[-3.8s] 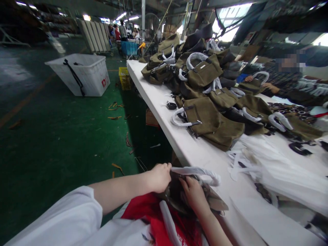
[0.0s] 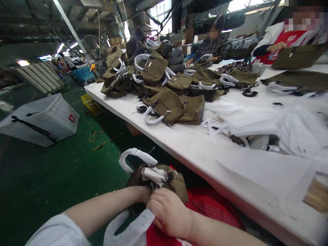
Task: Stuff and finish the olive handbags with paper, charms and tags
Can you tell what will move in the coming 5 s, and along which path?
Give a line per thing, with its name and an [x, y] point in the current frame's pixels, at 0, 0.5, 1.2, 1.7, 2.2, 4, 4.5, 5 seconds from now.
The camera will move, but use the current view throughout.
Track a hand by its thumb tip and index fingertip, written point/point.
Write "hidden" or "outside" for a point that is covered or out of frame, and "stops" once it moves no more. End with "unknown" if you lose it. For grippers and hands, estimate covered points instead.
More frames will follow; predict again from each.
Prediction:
olive handbag with white-wrapped handles: [156, 190] [158, 188] [161, 193] [162, 187] [156, 182] [162, 175] [168, 176] [165, 188]
brown bag charm with metal ring: hidden hidden hidden hidden [176, 194] [174, 182] [180, 184] [186, 197]
right hand: [149, 218]/[151, 219] [181, 182]/[174, 175] [160, 192]/[166, 196] [186, 181]/[193, 185] [170, 162]/[174, 174] unknown

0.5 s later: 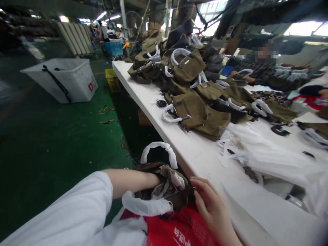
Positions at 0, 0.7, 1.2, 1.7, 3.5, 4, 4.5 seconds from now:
olive handbag with white-wrapped handles: [164, 188] [160, 192] [163, 187] [160, 180] [167, 175] [170, 178] [165, 188]
brown bag charm with metal ring: hidden hidden hidden [177, 200] [178, 187] [182, 191] [186, 208]
right hand: [192, 194]/[186, 184] [161, 191]/[164, 197] [192, 192]/[197, 199] [179, 167]/[180, 180] unknown

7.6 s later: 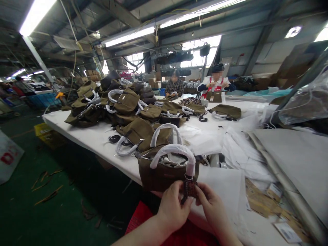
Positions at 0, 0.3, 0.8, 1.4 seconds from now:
brown bag charm with metal ring: [190, 189] [191, 191] [191, 191] [193, 201]
left hand: [188, 199]/[185, 186] [185, 192]/[183, 189] [187, 193]/[185, 194] [193, 194]/[193, 192]
right hand: [195, 187]/[192, 188] [196, 190]/[193, 191] [198, 193]/[193, 188] [197, 196]/[190, 191]

